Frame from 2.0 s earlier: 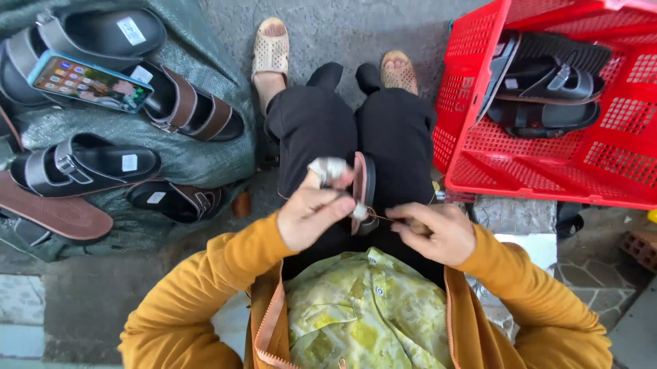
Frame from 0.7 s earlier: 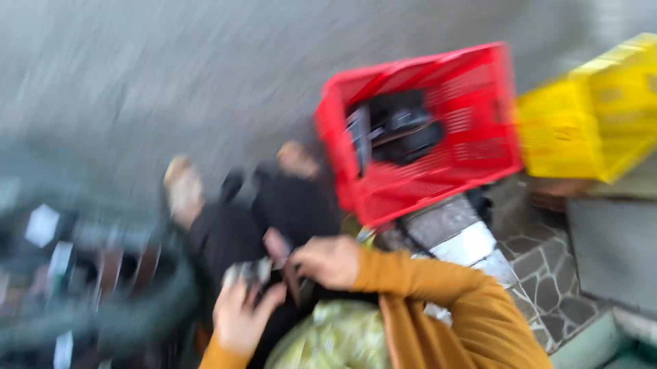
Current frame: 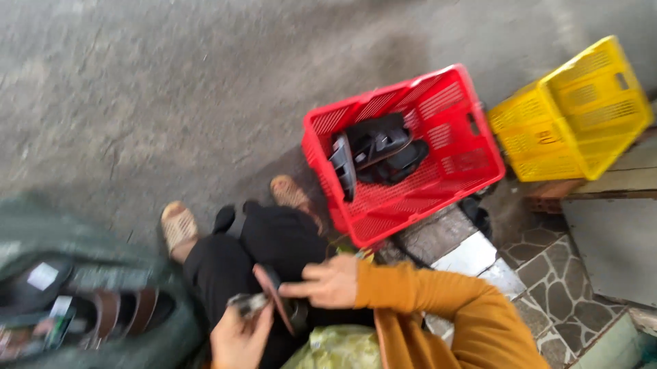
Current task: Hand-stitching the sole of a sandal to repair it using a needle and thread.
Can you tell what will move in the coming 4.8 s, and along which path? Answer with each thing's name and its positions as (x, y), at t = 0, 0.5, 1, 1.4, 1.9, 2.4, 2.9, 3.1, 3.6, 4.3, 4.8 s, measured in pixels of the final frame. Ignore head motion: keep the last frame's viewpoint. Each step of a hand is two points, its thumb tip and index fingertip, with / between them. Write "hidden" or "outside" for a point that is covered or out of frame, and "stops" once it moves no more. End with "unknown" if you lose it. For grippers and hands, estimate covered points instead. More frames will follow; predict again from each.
grey-strapped sandal with brown sole: (277, 297) (271, 280) (274, 278) (287, 279) (279, 284) (283, 282) (280, 294) (280, 293) (285, 290) (288, 295) (269, 297)
stitching awl with wooden handle: hidden (314, 271) (314, 275) (329, 250) (310, 288) (302, 272) (301, 285) (311, 277) (313, 274) (312, 286) (328, 292)
brown stitching thread: hidden (288, 287) (290, 286) (306, 266) (245, 278) (222, 302) (222, 318) (221, 321) (223, 318) (230, 351) (296, 292)
left hand: (273, 316)/(260, 301) (283, 297)/(284, 315) (285, 300)/(286, 314) (297, 303)/(269, 294) (189, 244)/(213, 248) (295, 295)/(273, 272) (305, 305)/(269, 269) (297, 306)/(264, 269) (300, 309)/(272, 271) (286, 315)/(283, 306) (284, 311)/(287, 324)
right hand: (313, 293)/(287, 289) (313, 277)/(299, 277) (318, 274)/(299, 280) (337, 232)/(314, 228) (299, 284)/(289, 283) (305, 270)/(290, 272) (303, 295)/(290, 290) (321, 276)/(293, 280) (314, 275)/(283, 277) (316, 293)/(301, 283) (334, 292)/(316, 297)

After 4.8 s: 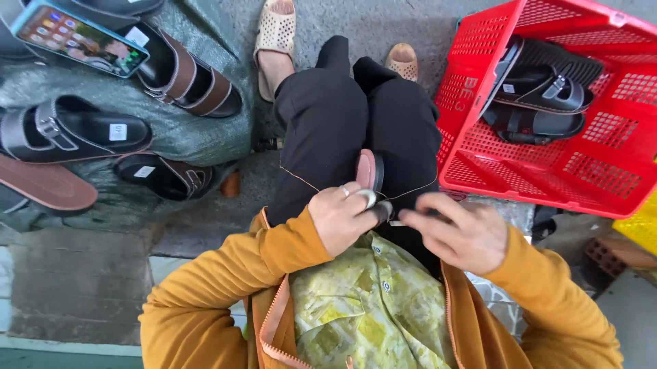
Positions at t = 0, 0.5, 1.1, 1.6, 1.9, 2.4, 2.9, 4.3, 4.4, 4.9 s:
grey-strapped sandal with brown sole: (370, 179) (372, 176) (373, 181) (374, 187) (374, 188) (375, 191) (374, 200) (379, 166) (381, 170) (376, 165)
stitching awl with wooden handle: (423, 218) (421, 188) (405, 200) (573, 187) (415, 228) (420, 192) (396, 201) (438, 193) (431, 203) hidden
brown stitching thread: (395, 195) (381, 189) (386, 195) (408, 195) (386, 204) (352, 165) (300, 170) (303, 174) (399, 192) (404, 180)
left hand: (380, 206)/(370, 219) (390, 208)/(381, 221) (369, 218)/(357, 227) (372, 216)/(353, 176) (369, 195)/(371, 208) (338, 138)/(330, 97) (387, 225)/(380, 177) (387, 205)/(397, 200) (388, 208)/(379, 216) (379, 199)/(360, 188)
right hand: (429, 223)/(406, 212) (432, 194)/(416, 185) (418, 201)/(405, 190) (548, 220)/(552, 200) (408, 212)/(397, 206) (420, 196)/(392, 186) (398, 205)/(383, 193) (446, 200)/(417, 185) (434, 205)/(410, 194) (571, 166)/(572, 154)

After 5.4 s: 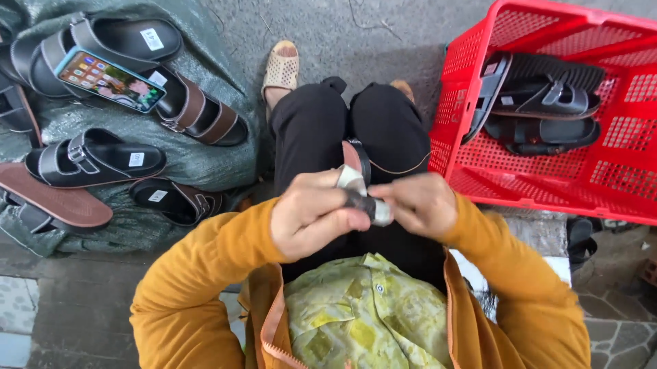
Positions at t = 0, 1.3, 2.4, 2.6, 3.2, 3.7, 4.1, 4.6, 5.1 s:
grey-strapped sandal with brown sole: (355, 164) (360, 174) (358, 174) (358, 173) (362, 179) (346, 182) (351, 187) (335, 179) (344, 180)
stitching awl with wooden handle: hidden (385, 184) (398, 199) (400, 203) (409, 183) (389, 197) (375, 207) (384, 208) (389, 205)
brown stitching thread: (395, 171) (284, 178) (396, 187) (372, 199) (324, 148) (284, 159) (277, 208) (276, 208) (274, 200)
left hand: (364, 216)/(340, 228) (358, 214)/(348, 208) (358, 208)/(345, 193) (353, 205)/(343, 203) (305, 106)/(297, 98) (363, 216)/(351, 189) (361, 252)/(351, 239) (353, 223)/(345, 208) (341, 206)/(338, 185)
right hand: (386, 204)/(383, 200) (381, 193)/(382, 177) (606, 148)/(599, 136) (401, 204)/(392, 174) (397, 193)/(385, 170) (366, 205)/(360, 198) (369, 215)/(366, 198) (391, 215)/(369, 198) (386, 203)/(361, 193)

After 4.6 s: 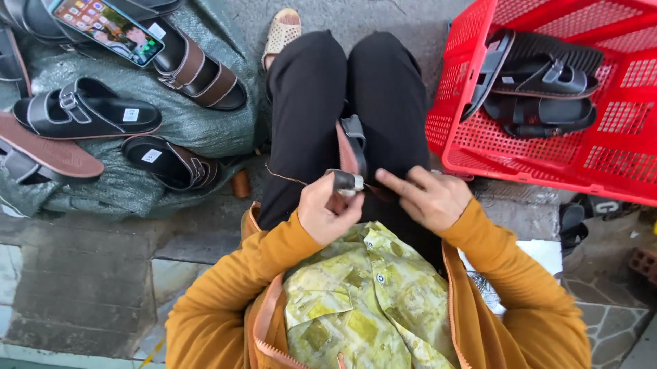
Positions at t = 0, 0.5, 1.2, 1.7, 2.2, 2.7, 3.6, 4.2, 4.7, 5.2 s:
grey-strapped sandal with brown sole: (352, 152) (363, 152) (372, 160) (352, 149) (359, 148) (364, 154) (360, 151) (363, 153) (357, 150) (363, 153)
stitching awl with wooden handle: (402, 184) (408, 181) (403, 187) (404, 183) (404, 179) (390, 175) (403, 195) (409, 191) (619, 205) (399, 205)
brown stitching thread: (287, 178) (288, 169) (291, 181) (393, 189) (283, 166) (282, 175) (381, 185) (373, 188) (407, 190) (377, 186)
left hand: (367, 199)/(360, 184) (357, 180)/(356, 156) (373, 206)/(375, 196) (371, 196)/(362, 184) (367, 187)/(358, 156) (364, 205)/(357, 194) (371, 206)/(367, 207) (363, 206)/(352, 210) (359, 218)/(351, 214) (341, 167)/(350, 177)
right hand: (408, 193)/(387, 173) (405, 179)/(380, 167) (395, 189)/(400, 172) (472, 178)/(451, 154) (401, 179)/(377, 167) (383, 185)/(389, 171) (413, 200)/(395, 186) (406, 190)/(391, 180) (622, 203)/(612, 188) (390, 184)/(376, 166)

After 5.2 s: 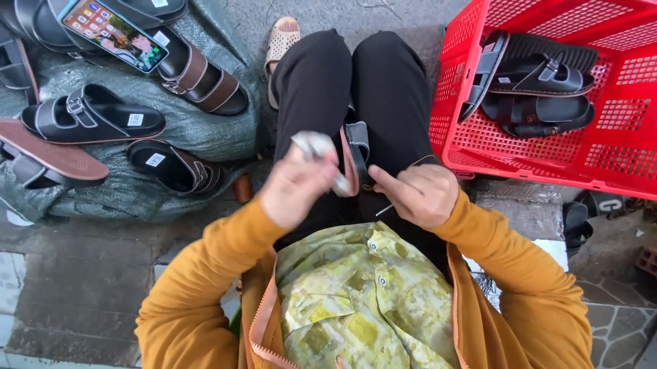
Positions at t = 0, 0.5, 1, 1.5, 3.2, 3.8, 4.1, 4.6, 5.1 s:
grey-strapped sandal with brown sole: (354, 154) (358, 154) (350, 154) (357, 152) (370, 144) (366, 146) (375, 144) (374, 135) (369, 144)
stitching awl with wooden handle: (393, 206) (385, 184) (395, 178) (379, 181) hidden (383, 205) (402, 183) (399, 194) (396, 205)
brown stitching thread: (370, 187) (323, 141) (286, 146) (287, 156) (410, 204) (423, 133) (336, 185) (449, 133) (426, 133)
left hand: (331, 169)/(341, 179) (282, 61)/(285, 75) (355, 192)/(345, 165) (368, 191)/(355, 172) (357, 213)/(354, 199) (323, 86)/(335, 128) (280, 120)/(273, 114) (363, 201)/(340, 171) (376, 209)/(359, 180)
right hand: (383, 184)/(368, 167) (381, 180)/(360, 160) (391, 183)/(360, 174) (380, 185)/(371, 173) (462, 180)/(459, 160) (368, 193)/(358, 176) (395, 200)/(383, 170) (386, 193)/(360, 179) (389, 206)/(374, 192)

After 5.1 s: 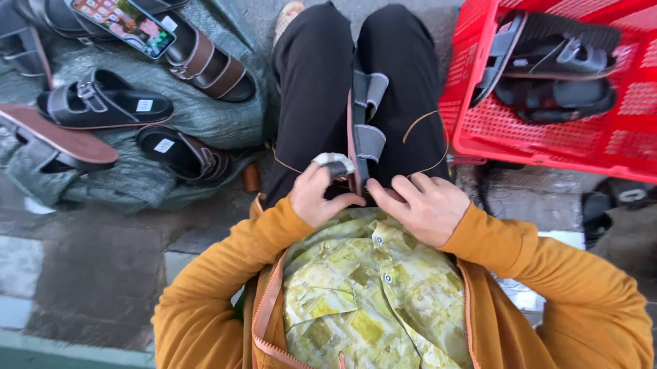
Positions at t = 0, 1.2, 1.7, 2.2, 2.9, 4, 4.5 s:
grey-strapped sandal with brown sole: (364, 128) (359, 119) (370, 113) (373, 125) (371, 123) (376, 112) (366, 106)
stitching awl with wooden handle: (392, 193) (436, 192) (418, 190) (400, 188) (403, 178) (392, 186) (440, 177)
brown stitching thread: (426, 116) (404, 168) (421, 180) (389, 148) (343, 169) (280, 169) (391, 178)
left hand: (371, 197)/(354, 167) (374, 199)/(382, 189) (355, 207)/(359, 204) (342, 171)/(342, 162) (335, 153)/(315, 116) (360, 200)/(361, 193) (380, 186)/(364, 184)
right hand: (385, 194)/(370, 179) (438, 208)/(411, 188) (524, 168)/(527, 164) (396, 191)/(390, 177) (399, 185)/(370, 174) (385, 192)/(383, 172) (440, 193)/(408, 175)

